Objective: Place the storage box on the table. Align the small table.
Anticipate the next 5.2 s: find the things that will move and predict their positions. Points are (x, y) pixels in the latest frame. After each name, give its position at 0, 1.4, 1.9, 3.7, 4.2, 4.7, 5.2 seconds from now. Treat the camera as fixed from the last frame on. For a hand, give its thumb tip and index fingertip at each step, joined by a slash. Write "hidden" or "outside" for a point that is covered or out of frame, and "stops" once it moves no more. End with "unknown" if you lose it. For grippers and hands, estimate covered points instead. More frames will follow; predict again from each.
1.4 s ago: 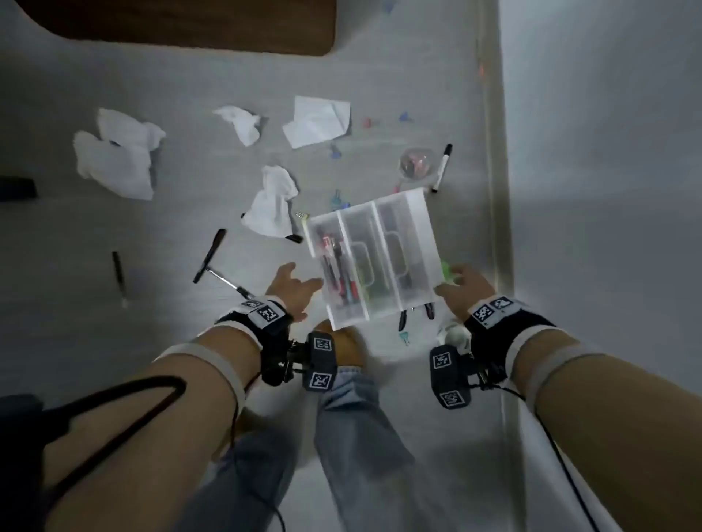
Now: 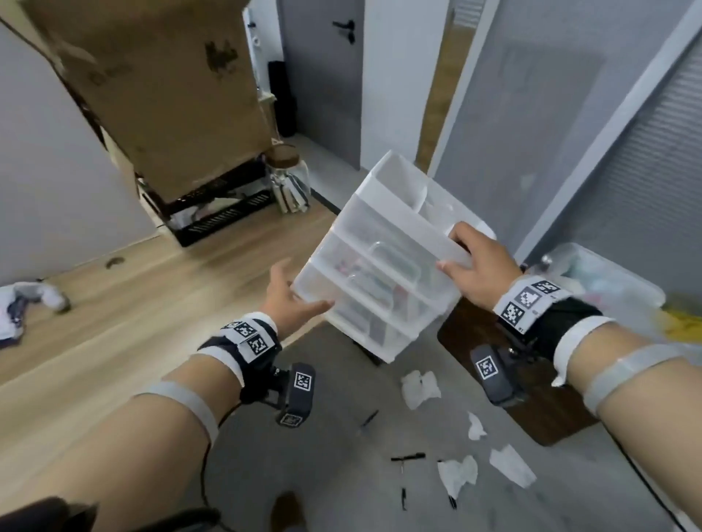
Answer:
white plastic drawer storage box: (389, 258) (85, 241) (75, 218) hidden hidden hidden hidden
small brown folding table: (532, 384) (532, 384) (532, 384) (532, 384) (513, 361) (516, 360) (517, 345)
left hand: (333, 302)/(295, 266) (75, 286)/(38, 293) (83, 270)/(71, 291) (477, 324)/(466, 318) (465, 322)/(453, 316) (452, 312)/(445, 308) (473, 304)/(464, 294)
right hand: (439, 264)/(454, 255) (143, 252)/(144, 234) (132, 229)/(151, 226) (575, 415)/(581, 420) (564, 420)/(580, 428) (566, 429)/(570, 435) (584, 391)/(590, 399)

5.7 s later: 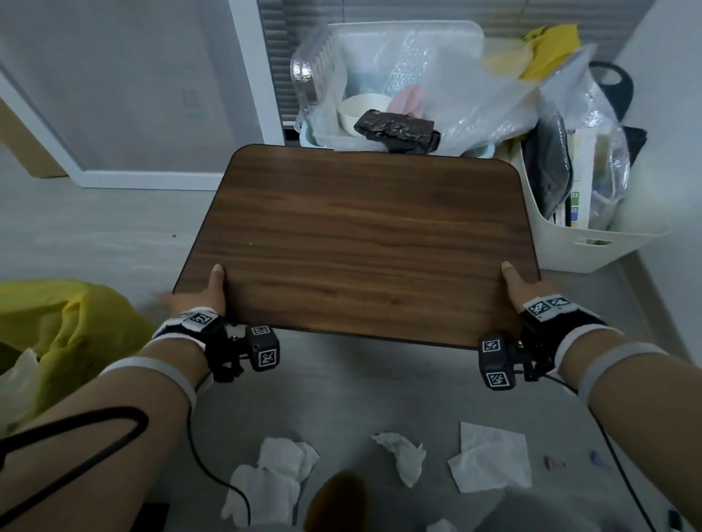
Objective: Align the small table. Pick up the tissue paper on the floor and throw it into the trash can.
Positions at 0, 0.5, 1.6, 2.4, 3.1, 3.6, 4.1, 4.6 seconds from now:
small brown folding table: (362, 243) (364, 223) (362, 274) stops
large crumpled white tissue: (261, 497) (261, 497) (261, 497) (304, 470) (369, 452) (435, 469) (400, 471) outside
small crumpled white tissue: (288, 456) (288, 456) (288, 456) (299, 415) (370, 445) (432, 470) (395, 465) outside
small twisted white tissue: (404, 456) (404, 456) (404, 456) (404, 456) (435, 467) (432, 437) (402, 404) outside
flat white tissue: (491, 460) (491, 460) (491, 460) (491, 460) (483, 450) (469, 441) (406, 389) outside
long crumpled white tissue: (441, 527) (441, 527) outside (429, 507) (454, 480) (473, 460) (403, 404) (2, 360)
left hand: (218, 263)/(182, 303) (244, 271)/(260, 303) outside/(277, 486) (303, 464)/(302, 409) (419, 475)/(435, 439) (436, 452)/(425, 451) (418, 431)/(418, 423) (8, 371)/outside
right hand: (510, 262)/(533, 287) (522, 276)/(533, 274) outside (445, 523)/(440, 511) (496, 481)/(491, 432) (488, 464)/(491, 460) (447, 452)/(455, 420) (243, 367)/(265, 342)

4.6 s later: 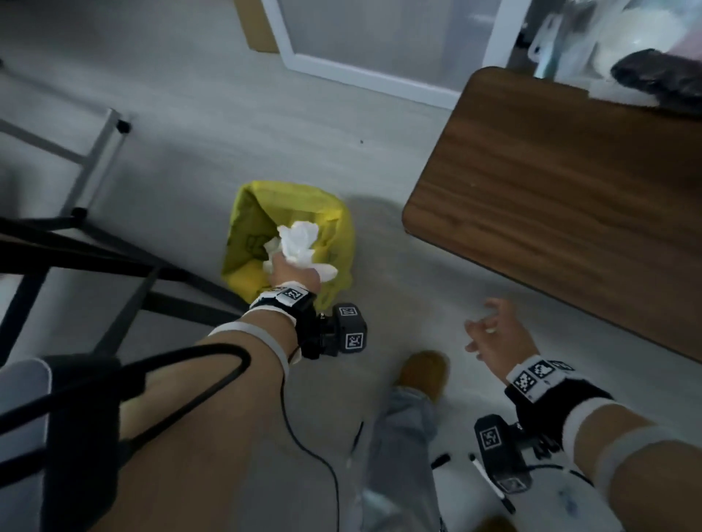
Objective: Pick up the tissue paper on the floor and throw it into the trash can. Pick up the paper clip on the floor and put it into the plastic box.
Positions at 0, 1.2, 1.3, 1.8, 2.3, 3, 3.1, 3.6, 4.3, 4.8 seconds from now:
left hand: (319, 265)/(295, 258) outside outside outside outside outside outside outside (693, 468)/(701, 452) (686, 459)/(681, 444)
right hand: (467, 321)/(480, 304) outside outside outside outside outside outside outside outside outside

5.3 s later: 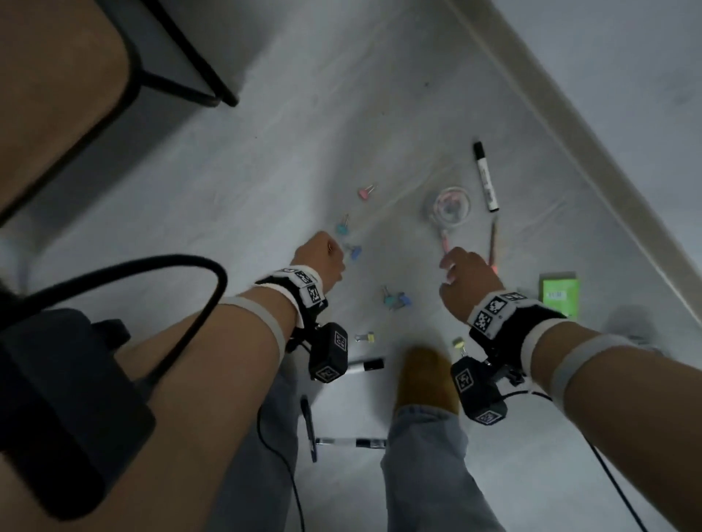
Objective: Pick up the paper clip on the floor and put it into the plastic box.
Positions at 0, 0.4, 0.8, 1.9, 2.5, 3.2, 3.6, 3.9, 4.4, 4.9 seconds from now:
pink binder clip: (366, 192) (366, 192) (366, 192) (366, 192) (366, 192) (366, 192) (366, 192) (366, 192) (366, 192) (386, 196)
pair of teal and blue binder clips: (395, 298) (389, 299) (419, 282) (332, 229) hidden hidden hidden hidden hidden hidden
yellow binder clip: (366, 337) (366, 337) (366, 337) (366, 337) (366, 337) (372, 322) (394, 275) hidden hidden hidden
left hand: (335, 248)/(336, 256) (349, 242)/(337, 246) (358, 255)/(348, 228) (330, 224)/(344, 223) (343, 277)/(333, 291) (367, 328)/(367, 319) (401, 281)/(390, 273) (391, 271)/(392, 276) (377, 202)/(359, 183) (388, 195)/(372, 192)
right hand: (450, 285)/(447, 269) (384, 307)/(398, 284) (413, 287)/(421, 273) (324, 236)/(319, 229) (376, 242)/(368, 215) (402, 261)/(399, 261) (472, 315)/(469, 321) (457, 350)/(466, 329) (442, 326)/(466, 304) (450, 334)/(466, 324)

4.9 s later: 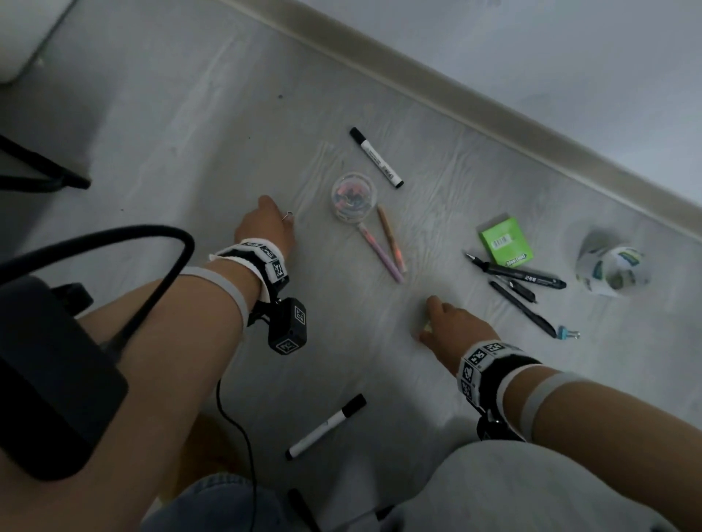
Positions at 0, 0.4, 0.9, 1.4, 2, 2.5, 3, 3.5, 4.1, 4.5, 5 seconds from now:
pink binder clip: (288, 216) (320, 257) (401, 276) (490, 296) (493, 283) (495, 282) (474, 258) hidden hidden hidden hidden
yellow binder clip: (427, 327) (441, 316) (464, 299) hidden hidden hidden hidden hidden hidden hidden hidden
teal binder clip: (566, 332) (566, 332) (566, 332) (566, 332) (548, 306) (528, 276) (465, 270) (403, 258) hidden hidden hidden
blue binder clip: hidden hidden hidden (639, 234) (639, 234) (639, 234) (567, 224) (513, 216) hidden hidden hidden
small round clear plastic box: (353, 196) (353, 196) (353, 196) (353, 196) (353, 196) (353, 196) (353, 196) (353, 196) (345, 205) (277, 226) (297, 263)
round clear plastic lid: (353, 195) (353, 195) (353, 195) (353, 195) (353, 195) (353, 195) (353, 195) (353, 195) (345, 205) (281, 218) (295, 258)
left hand: (288, 212)/(271, 217) (331, 263)/(325, 262) (473, 290)/(480, 301) (507, 283)/(504, 299) (497, 267)/(511, 284) (503, 259)/(516, 280) (481, 236)/(492, 253) (404, 229)/(421, 238) (259, 250)/(260, 275) (238, 232)/(272, 264) (263, 259)/(289, 303)
right hand: (418, 329)/(430, 311) (418, 308)/(431, 303) (461, 308)/(467, 296) (577, 354)/(583, 328) (563, 352)/(566, 342) (526, 288)/(533, 272) (567, 241)/(565, 210) (505, 224)/(513, 213) (347, 227)/(331, 183) (262, 260)/(267, 198) (300, 296)/(270, 239)

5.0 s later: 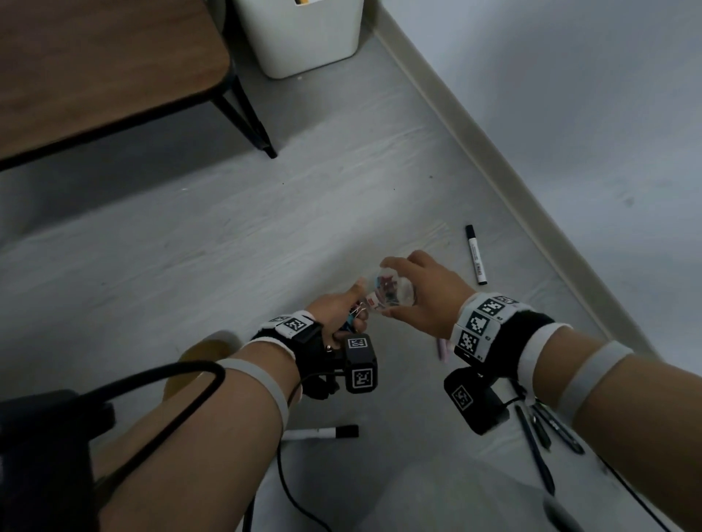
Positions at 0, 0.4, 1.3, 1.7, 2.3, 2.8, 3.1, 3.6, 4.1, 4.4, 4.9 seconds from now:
small round clear plastic box: (388, 289) (385, 274) (359, 270) (364, 274) (366, 273) (384, 256) (410, 242) (383, 267) (384, 256) (384, 254) (359, 233)
round clear plastic lid: (391, 284) (377, 265) (360, 261) (367, 267) (405, 275) (409, 269) (428, 259) hidden hidden hidden (384, 244)
left hand: (371, 270)/(365, 313) (359, 269)/(366, 291) (357, 254)/(376, 270) (361, 260)/(363, 262) (376, 248)/(384, 262) (369, 237)/(376, 256) (348, 236)/(348, 253) (359, 204)/(371, 208) (345, 187)/(388, 213) (342, 187)/(383, 193) (333, 204)/(375, 227)
right hand: (381, 311)/(383, 261) (386, 296)/(408, 264) (351, 297)/(373, 249) (350, 290)/(365, 237) (399, 301)/(386, 263) (360, 283)/(380, 236) (384, 265)/(412, 225) (364, 293)/(388, 245) (366, 284)/(386, 234) (362, 278)/(384, 234) (338, 261)/(360, 216)

